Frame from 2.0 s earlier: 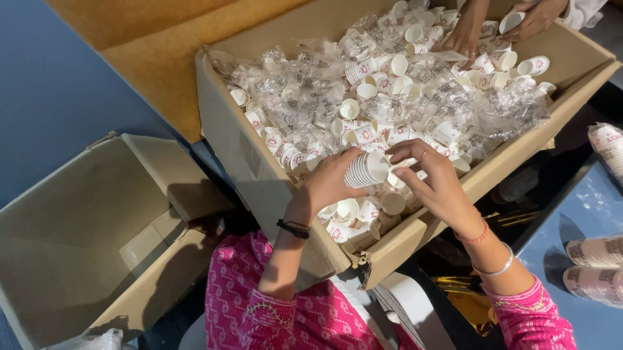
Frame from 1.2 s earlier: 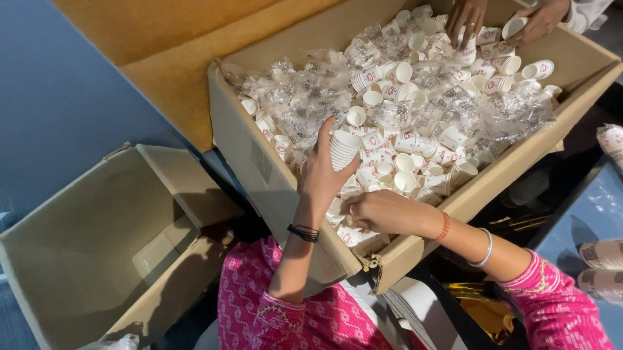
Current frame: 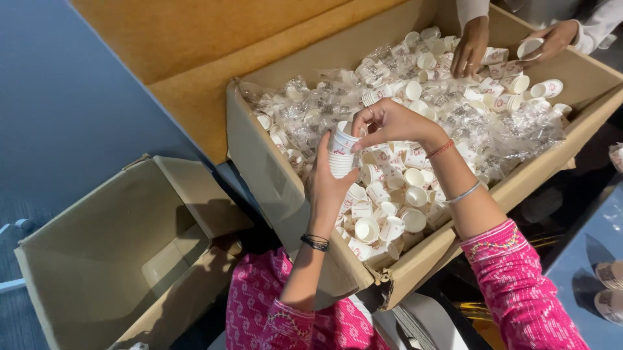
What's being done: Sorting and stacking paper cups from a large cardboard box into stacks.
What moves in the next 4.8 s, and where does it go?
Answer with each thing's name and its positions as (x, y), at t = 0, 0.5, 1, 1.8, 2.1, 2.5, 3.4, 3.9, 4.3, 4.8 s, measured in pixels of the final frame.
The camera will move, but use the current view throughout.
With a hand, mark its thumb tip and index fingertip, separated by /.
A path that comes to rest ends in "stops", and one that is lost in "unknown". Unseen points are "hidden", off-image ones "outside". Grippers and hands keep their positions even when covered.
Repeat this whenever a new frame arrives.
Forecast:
white paper cup: (344, 141) (346, 118) (353, 127) (341, 145) hidden hidden hidden hidden hidden hidden
left hand: (357, 171)/(326, 132) (355, 167)/(327, 146) (358, 169)/(332, 134) (359, 170)/(324, 128) (356, 167)/(331, 131) (357, 168)/(331, 133) (363, 174)/(336, 137) (359, 171)/(325, 137) (362, 174)/(327, 132) (361, 174)/(333, 137)
right hand: (356, 149)/(353, 143) (365, 111)/(356, 113) (361, 132)/(362, 126) (351, 139)/(345, 146) (358, 191)/(365, 187) (361, 158)/(357, 161) (363, 130)/(365, 128) (363, 115)/(363, 115) (358, 136)/(354, 132) (382, 180)/(365, 170)

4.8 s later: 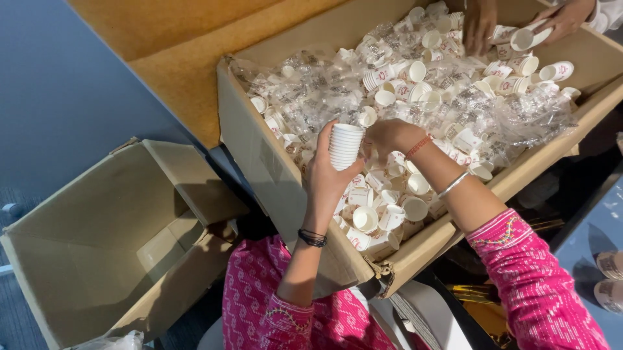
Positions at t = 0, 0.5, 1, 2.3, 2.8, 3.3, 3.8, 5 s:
tall stack of paper cups: (345, 146) (345, 146) (349, 146) (354, 109) (397, 41) (380, 56) (380, 59) (343, 82)
clear plastic sleeve: (251, 75) (251, 75) (251, 75) (251, 75) (251, 75) (263, 64) (332, 86) (270, 25)
white paper cup: hidden (363, 103) (357, 116) hidden hidden hidden hidden hidden
left hand: (363, 160)/(334, 121) (364, 160)/(335, 120) (365, 162)/(337, 123) (367, 121)/(398, 101) (254, 76)/(244, 53) (240, 53)/(240, 54) (316, 87)/(317, 90) (302, 73)/(305, 53)
right hand: (384, 166)/(367, 156) (380, 94)/(378, 110) (372, 112)/(371, 112) (389, 102)/(355, 88) (438, 43)/(411, 13) (421, 53)/(392, 29) (418, 54)/(389, 33) (363, 91)/(345, 58)

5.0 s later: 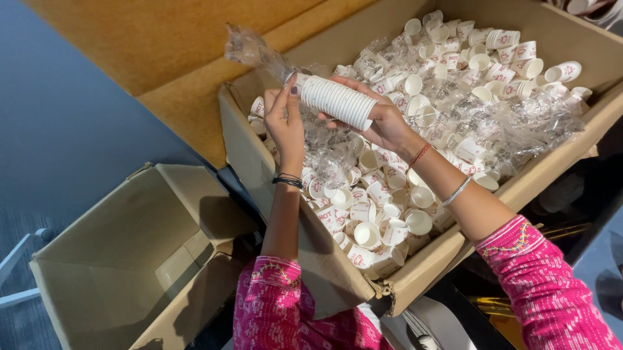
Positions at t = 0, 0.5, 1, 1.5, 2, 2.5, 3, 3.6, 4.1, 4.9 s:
tall stack of paper cups: (333, 99) (330, 95) (330, 97) (334, 95) (328, 91) (329, 100) (347, 101) (342, 133) (343, 139) (379, 103)
clear plastic sleeve: (259, 53) (254, 49) (265, 55) (289, 62) (298, 70) (317, 90) (343, 102) (339, 124) (343, 138) (382, 101)
left hand: (294, 94)/(295, 75) (304, 97)/(305, 75) (317, 96)/(318, 80) (318, 103)/(322, 88) (324, 110)/(327, 88) (321, 105)/(324, 89) (316, 117)/(281, 78) (352, 130)/(319, 84) (358, 133)/(335, 110) (344, 134)/(347, 122)
right hand: (353, 107)/(334, 76) (348, 104)/(334, 77) (345, 117)/(343, 63) (349, 119)/(342, 66) (346, 106)/(346, 88) (346, 95)/(357, 95) (379, 72)/(378, 76) (348, 96)/(341, 92) (354, 94)/(347, 90) (388, 113)/(400, 69)

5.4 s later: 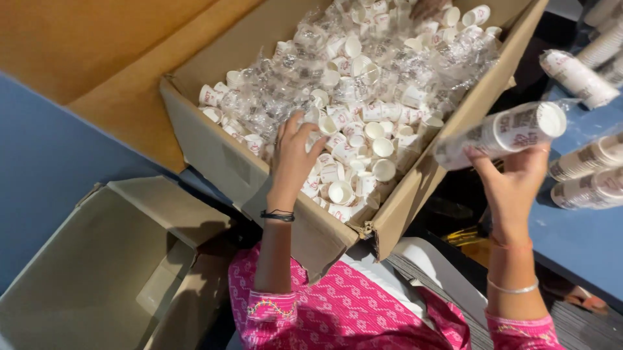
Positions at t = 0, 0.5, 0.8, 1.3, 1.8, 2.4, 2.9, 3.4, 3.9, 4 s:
tall stack of paper cups: (506, 133) outside outside (513, 188) stops
clear plastic sleeve: (506, 133) outside outside (513, 188) stops
short stack of paper cups: hidden hidden hidden hidden hidden hidden hidden hidden (331, 109) (304, 85)
left hand: (326, 143)/(316, 133) (324, 161)/(297, 142) (325, 160)/(305, 155) (317, 155)/(310, 155) (301, 156)/(268, 111) (308, 124)/(278, 134) (308, 112)/(297, 133) (322, 134)/(320, 147) (290, 102)/(286, 112) (292, 104)/(286, 93)
right hand: (469, 150)/(515, 122) outside outside (615, 205)/outside (374, 100)/(372, 96) (319, 110)/(321, 110) (318, 127)/(322, 132) (338, 126)/(335, 134) (339, 101)/(312, 83) (318, 81)/(294, 56)

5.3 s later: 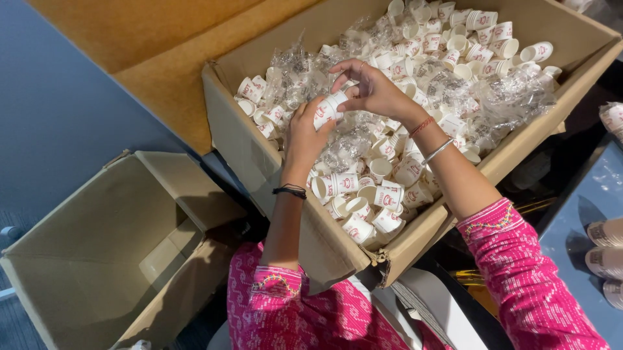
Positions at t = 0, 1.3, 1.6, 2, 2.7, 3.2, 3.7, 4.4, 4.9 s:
short stack of paper cups: (324, 114) (320, 117) (330, 133) (361, 185) (365, 181) (363, 187) (364, 185) (359, 184) (356, 183)
white paper cup: hidden (348, 73) (347, 119) (372, 175) hidden hidden hidden hidden hidden
left hand: (334, 123)/(322, 96) (338, 116)/(323, 102) (353, 139)/(337, 105) (386, 208)/(378, 166) (382, 197)/(371, 164) (383, 207)/(374, 162) (381, 200)/(369, 172) (379, 193)/(367, 173) (374, 194)/(367, 169)
right hand: (341, 110)/(330, 73) (357, 81)/(362, 31) (359, 121)/(359, 106) (386, 203)/(381, 194) (397, 195)/(402, 169) (389, 197)/(394, 178) (388, 210)/(391, 186) (395, 190)/(391, 170) (388, 201)/(387, 169)

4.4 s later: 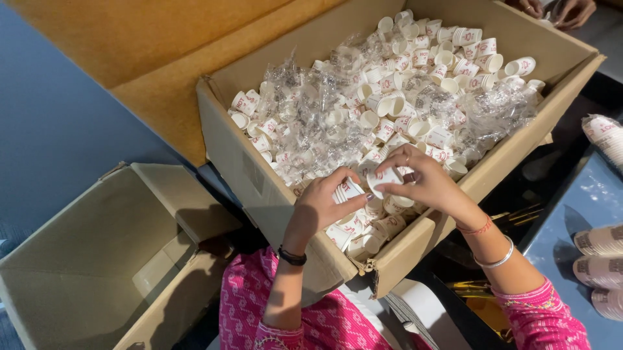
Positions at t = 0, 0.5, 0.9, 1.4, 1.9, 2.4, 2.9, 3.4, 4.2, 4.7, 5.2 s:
white paper cup: (384, 180) (382, 187) (366, 175) (359, 181) hidden hidden hidden hidden hidden hidden hidden
white paper cup: hidden hidden hidden hidden hidden (388, 204) (380, 186) (358, 177) hidden hidden hidden
left hand: (366, 199)/(355, 180) (362, 200)/(355, 177) (362, 201)/(351, 180) (369, 207)/(356, 176) (365, 201)/(357, 152) (367, 203)/(361, 177) (364, 198)/(357, 162) (366, 198)/(352, 154) (366, 194)/(357, 170) stops
right hand: (382, 196)/(378, 177) (376, 207)/(374, 176) (372, 189)/(377, 168) (370, 197)/(367, 191) (390, 209)/(384, 173) (402, 218)/(385, 195) (384, 205)/(373, 176) (367, 189)/(356, 154) (389, 223)/(376, 203) (391, 219)/(383, 196) (392, 220)/(380, 207)

